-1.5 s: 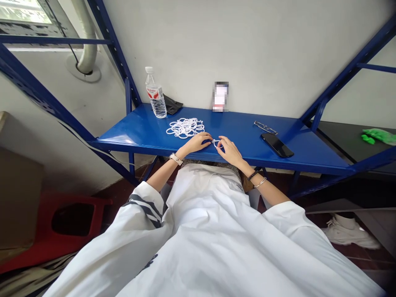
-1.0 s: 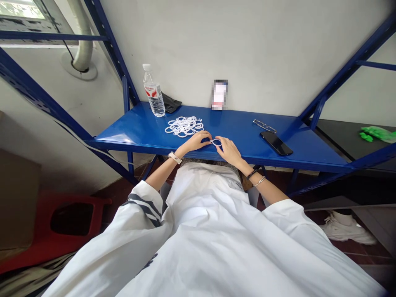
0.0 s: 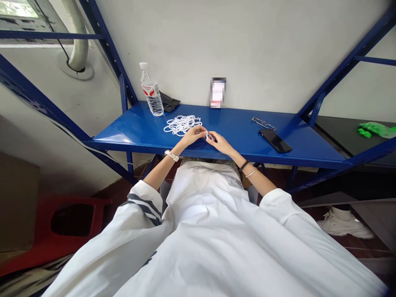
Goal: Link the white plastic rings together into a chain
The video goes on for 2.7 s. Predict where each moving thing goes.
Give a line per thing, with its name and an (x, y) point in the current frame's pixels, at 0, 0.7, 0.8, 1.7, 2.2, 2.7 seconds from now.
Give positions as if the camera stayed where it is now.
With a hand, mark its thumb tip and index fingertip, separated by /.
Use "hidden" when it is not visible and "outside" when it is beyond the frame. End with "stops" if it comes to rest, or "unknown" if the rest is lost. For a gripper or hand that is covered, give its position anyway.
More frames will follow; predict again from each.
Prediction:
left hand: (208, 133)/(207, 133) (211, 138)/(208, 139) (211, 136)/(208, 138) (209, 132)/(205, 142) (206, 136)/(202, 142) (211, 140)/(200, 144)
right hand: (205, 139)/(205, 134) (213, 129)/(208, 131) (214, 128)/(208, 132) (210, 134)/(209, 134) stops

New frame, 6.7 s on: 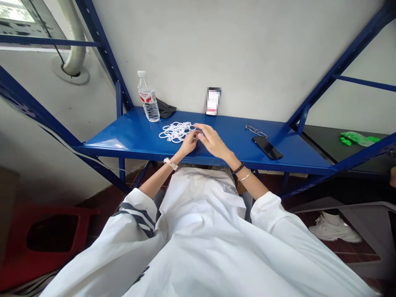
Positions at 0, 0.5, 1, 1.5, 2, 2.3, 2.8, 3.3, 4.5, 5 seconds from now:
left hand: (198, 137)/(203, 133) (202, 137)/(203, 132) (206, 142)/(209, 138) (207, 138)/(210, 137) (207, 142)/(211, 138) (206, 139)/(211, 138) (206, 141)/(210, 143) (206, 138)/(205, 141) (209, 142)/(206, 143) (209, 143)/(205, 144)
right hand: (197, 133)/(191, 127) (217, 140)/(217, 134) (209, 143)/(208, 143) (210, 141)/(207, 143) (211, 141)/(207, 141) (210, 142)/(208, 141) (209, 143)/(207, 142) (210, 142)/(209, 143) (209, 142)/(207, 139) (208, 143)/(206, 140)

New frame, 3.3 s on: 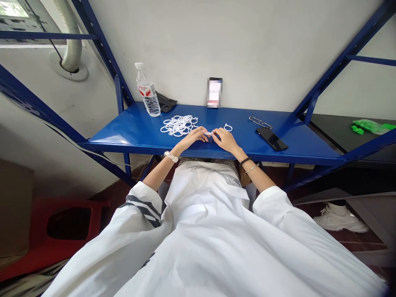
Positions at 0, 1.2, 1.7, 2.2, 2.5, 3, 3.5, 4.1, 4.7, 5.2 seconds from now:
left hand: (208, 130)/(206, 134) (211, 134)/(208, 135) (211, 136)/(207, 137) (213, 139)/(209, 136) (212, 138)/(208, 137) (211, 133)/(205, 142) (211, 134)/(206, 143) (212, 142)/(204, 142) (214, 141)/(205, 143) (212, 136)/(209, 137)

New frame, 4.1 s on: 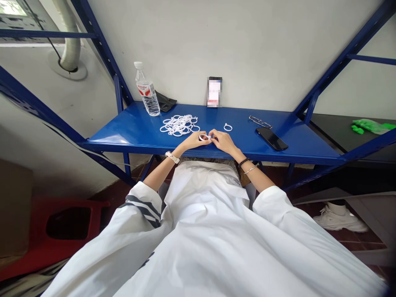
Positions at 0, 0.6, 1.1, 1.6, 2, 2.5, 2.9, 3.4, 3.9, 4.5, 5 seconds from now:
white plastic ring: (204, 138) (204, 138) (206, 132) (216, 131) (223, 130) stops
white plastic ring: hidden hidden hidden hidden (197, 129) (206, 133) (206, 134) (205, 135) stops
left hand: (212, 141)/(203, 141) (213, 140)/(205, 142) (211, 135)/(208, 137) (201, 135)/(203, 134) (202, 136)/(205, 134) (202, 138)/(207, 136) (204, 136)/(206, 134) (203, 134)/(204, 132) (204, 132)/(203, 131) (204, 133)/(205, 133) (208, 136)/(207, 132)

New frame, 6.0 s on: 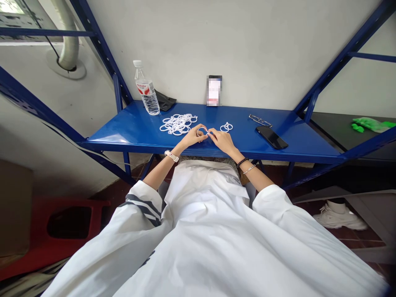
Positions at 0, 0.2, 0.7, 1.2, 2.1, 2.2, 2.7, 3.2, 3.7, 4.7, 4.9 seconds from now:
left hand: (210, 135)/(207, 132) (206, 125)/(206, 132) (205, 123)/(205, 134) (207, 128)/(206, 133) (210, 135)/(208, 133) (210, 135)/(208, 132) (209, 134)/(210, 132) (210, 134)/(208, 134) (210, 135)/(208, 135) (211, 135)/(210, 135) (209, 132)/(210, 131)
right hand: (209, 134)/(208, 132) (208, 134)/(207, 132) (208, 134)/(207, 132) (208, 133)/(208, 132) (211, 133)/(209, 131) (212, 132)/(209, 131) (212, 130)/(209, 131) (211, 130)/(211, 134) (210, 132)/(213, 135) (209, 131)/(212, 132) (213, 127)/(216, 128)

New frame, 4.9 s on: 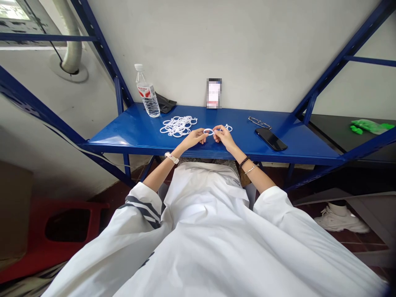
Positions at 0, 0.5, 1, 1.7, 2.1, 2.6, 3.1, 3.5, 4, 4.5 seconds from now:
white plastic ring: (209, 131) (236, 128) stops
white plastic ring: hidden hidden hidden (198, 135) (202, 140) (207, 136) (207, 136) (206, 139) (205, 136) (205, 135)
left hand: (209, 134)/(210, 133) (203, 134)/(206, 135) (183, 127)/(187, 125) (200, 136)/(202, 133) (196, 133)/(198, 132) (197, 132)/(200, 131) (210, 140)/(207, 139) (207, 142)/(208, 140) (210, 139)/(211, 130) (209, 135)/(209, 129)
right hand: (213, 129)/(215, 130) (214, 133)/(212, 132) (209, 139)/(205, 141) (209, 138)/(204, 138) (205, 143)/(204, 144) (207, 132)/(210, 140) (207, 133)/(208, 140) (208, 131)/(211, 133) stops

